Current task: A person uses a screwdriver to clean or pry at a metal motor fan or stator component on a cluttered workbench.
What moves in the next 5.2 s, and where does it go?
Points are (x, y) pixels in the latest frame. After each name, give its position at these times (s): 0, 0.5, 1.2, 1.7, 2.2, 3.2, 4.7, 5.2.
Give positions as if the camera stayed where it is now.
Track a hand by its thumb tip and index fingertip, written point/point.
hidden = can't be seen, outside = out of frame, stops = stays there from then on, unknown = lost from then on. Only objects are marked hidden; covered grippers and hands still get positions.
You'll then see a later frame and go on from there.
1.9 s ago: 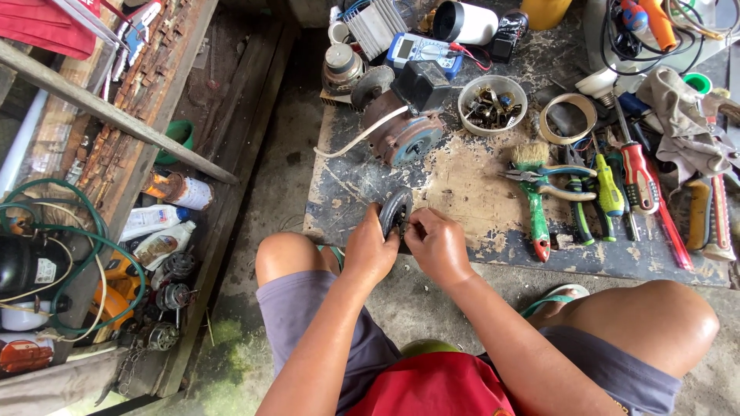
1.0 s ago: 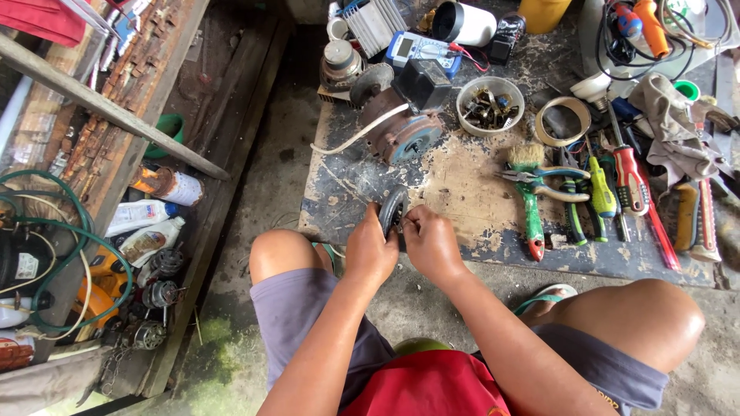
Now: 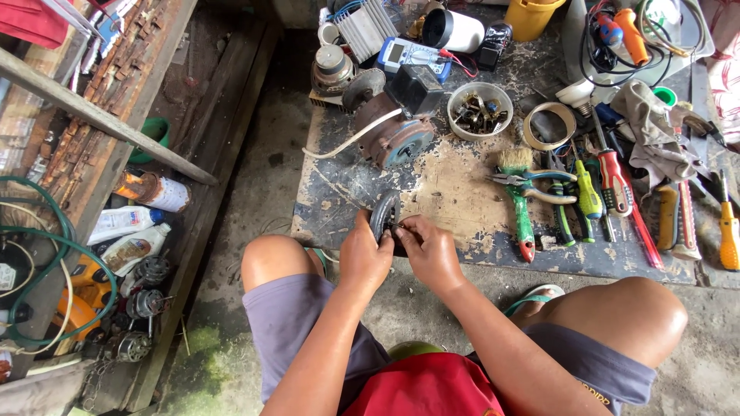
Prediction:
screwdriver with red stars-and-stripes handle: (608, 161) (608, 161) (608, 161) (609, 163) (607, 145) (366, 193) (341, 213) (342, 210)
left hand: (388, 235)/(375, 222) (392, 232)/(376, 222) (392, 228)/(385, 227) (384, 225)/(358, 202) (383, 222)/(383, 214) (386, 225)/(379, 216) (383, 227)/(378, 218) (389, 231)/(359, 206)
right hand: (400, 229)/(400, 228) (398, 218)/(400, 234) (559, 194)/(565, 186) (612, 202)/(637, 200) (650, 148)/(657, 120) (405, 179)/(403, 150) (350, 205)/(377, 184) (375, 215)/(360, 192)

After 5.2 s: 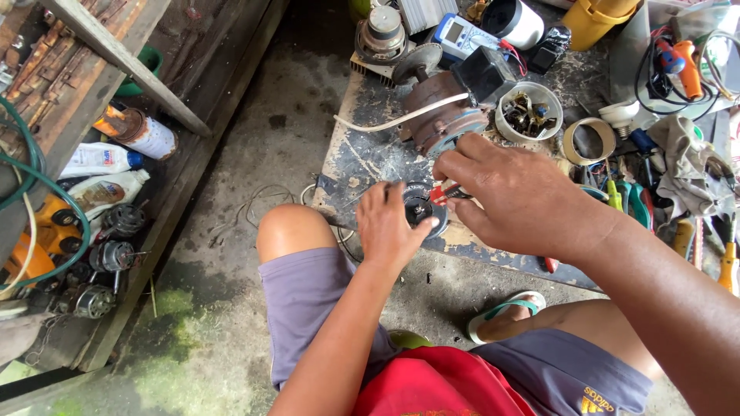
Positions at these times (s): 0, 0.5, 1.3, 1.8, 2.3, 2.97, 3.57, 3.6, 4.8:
round black metal motor disc: (420, 210) (429, 217) (456, 226) (458, 229) (452, 229) (452, 228) (461, 217) (463, 215) (467, 217)
screwdriver with red stars-and-stripes handle: (442, 194) (506, 233) (547, 299) (528, 309) (517, 312) (511, 310) (513, 299) (514, 298) (541, 205)
left hand: (431, 220)/(401, 188) (424, 225)/(406, 201) (448, 240)/(441, 219) (450, 243)/(445, 223) (447, 244)/(440, 223) (443, 243)/(440, 221) (452, 231)/(453, 214) (454, 227)/(458, 213) (462, 230)/(463, 212)
right hand: (458, 204)/(445, 176) (533, 259)/(518, 231) (553, 329)/(565, 309) (536, 324)/(528, 329) (516, 330)/(522, 325) (505, 329)/(513, 328) (510, 320)/(513, 315) (516, 314)/(512, 313) (471, 229)/(457, 246)

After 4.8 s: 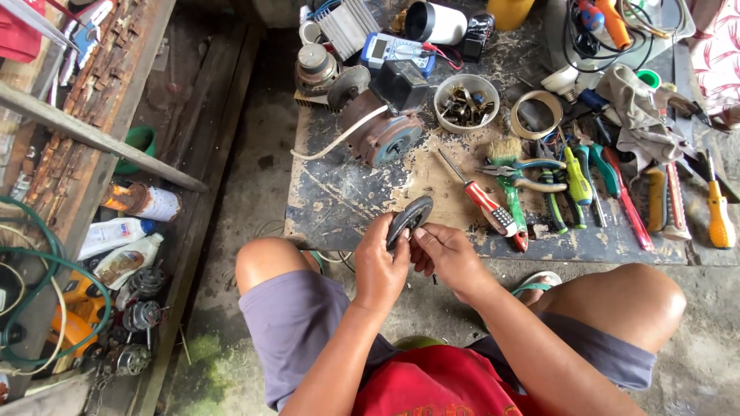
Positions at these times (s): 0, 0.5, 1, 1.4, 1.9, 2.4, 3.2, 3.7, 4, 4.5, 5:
round black metal motor disc: (408, 221) (407, 224) (402, 229) (405, 229) (409, 235) (415, 239) (415, 242) (377, 238) (329, 222) (337, 221) (337, 222)
screwdriver with red stars-and-stripes handle: (476, 193) (476, 193) (476, 193) (476, 193) (476, 193) (476, 193) (476, 193) (471, 194) (479, 188) (416, 275) (398, 270)
left hand: (403, 235)/(400, 218) (401, 238)/(397, 223) (396, 240)/(395, 225) (404, 242)/(398, 230) (410, 251)/(401, 237) (417, 255)/(407, 234) (415, 258)/(405, 234) (376, 253)/(362, 234) (326, 233)/(310, 213) (331, 232)/(319, 213) (332, 233)/(322, 214)
right hand: (417, 231)/(408, 249) (419, 233)/(406, 256) (410, 240)/(411, 246) (418, 234)/(418, 249) (424, 237)/(422, 252) (432, 236)/(431, 257) (429, 244)/(432, 260) (476, 228)/(483, 215) (488, 216)/(497, 200) (434, 296)/(435, 276) (417, 289)/(417, 272)

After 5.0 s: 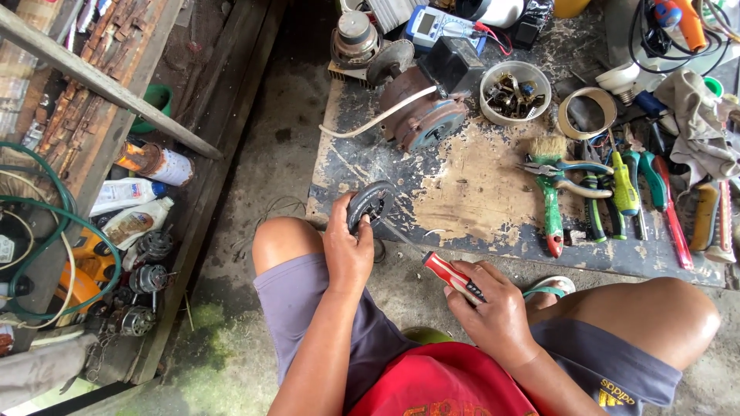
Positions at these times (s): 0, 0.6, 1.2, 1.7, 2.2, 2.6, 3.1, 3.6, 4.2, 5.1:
screwdriver with red stars-and-stripes handle: (436, 265) (442, 260) (438, 267) (452, 250) (451, 250) (451, 252) (451, 254) (450, 251) (447, 254) (439, 269)
left hand: (362, 217)/(354, 196) (368, 219)/(363, 201) (374, 223)/(365, 204) (374, 222)/(362, 216) (371, 223)/(367, 203) (374, 218)/(367, 201) (374, 219)/(369, 205) (374, 219)/(372, 205) stops
right hand: (450, 285)/(452, 268) (456, 278)/(455, 262) (447, 282)/(458, 282) (478, 279)/(491, 260) (500, 254)/(482, 259) (487, 271)/(486, 262) (500, 261)/(485, 265) (490, 269)/(486, 260) (495, 263)/(484, 260) (466, 277)/(459, 288)

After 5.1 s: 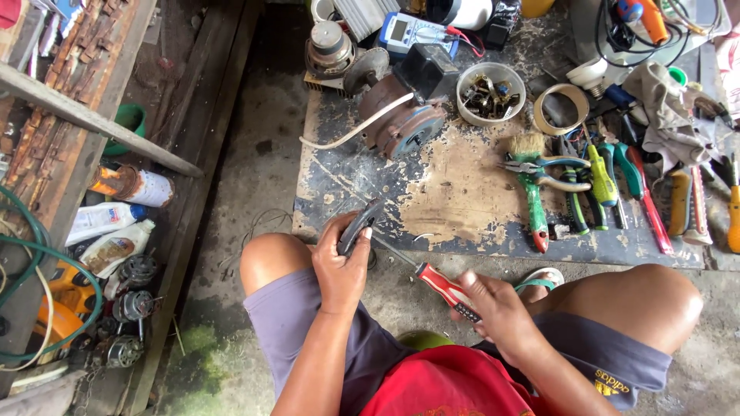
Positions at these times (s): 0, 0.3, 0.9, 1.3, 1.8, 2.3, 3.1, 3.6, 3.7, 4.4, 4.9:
screwdriver with red stars-and-stripes handle: (429, 276) (429, 279) (435, 286) (434, 282) (432, 287) (432, 285) (497, 1) (506, 5) outside (488, 18) (512, 77)
right hand: (456, 280)/(450, 292) (448, 292)/(446, 291) (450, 294)/(451, 297) (442, 297)/(445, 295) (442, 298)/(445, 302) (443, 295)/(445, 312) (465, 12)/outside (476, 17)/(497, 5) (485, 7)/outside (462, 35)/(476, 31) (481, 92)/(482, 107)

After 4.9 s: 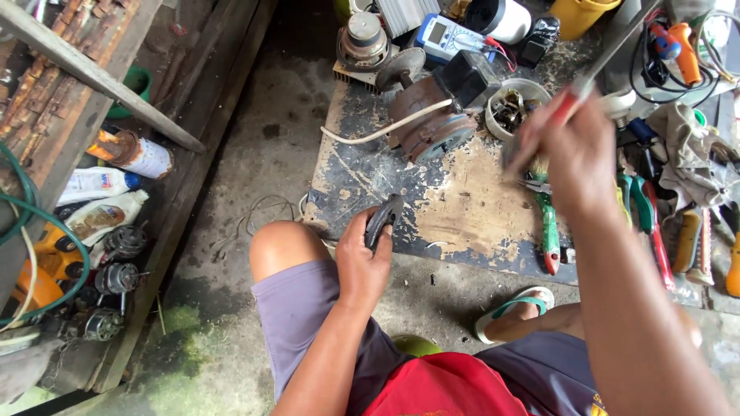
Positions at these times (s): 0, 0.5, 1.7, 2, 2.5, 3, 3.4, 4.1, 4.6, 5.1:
round black metal motor disc: (383, 221) (384, 224) (394, 236) (393, 235) (394, 235) (397, 236) (392, 234) (395, 236) (399, 243) (406, 242)
screwdriver with red stars-and-stripes handle: (572, 99) (478, 287) (460, 295) (460, 294) (461, 293) (458, 291) (460, 293) (455, 297) (452, 304) (459, 306)
left hand: (386, 229)/(383, 214) (394, 234)/(382, 226) (395, 246)/(390, 231) (395, 245)/(391, 231) (396, 244)/(391, 230) (400, 246)/(394, 232) (396, 244)/(391, 230) (398, 246)/(394, 229) (399, 249)/(402, 234) (403, 255)/(407, 233)
right hand: (539, 110)/(532, 125) (472, 310)/(481, 305) (469, 318)/(470, 292) (470, 317)/(471, 290) (471, 313)/(474, 293) (469, 310)/(466, 290) (471, 313)/(469, 291) (472, 309)/(465, 297) (464, 318)/(468, 318) (475, 311)/(467, 322)

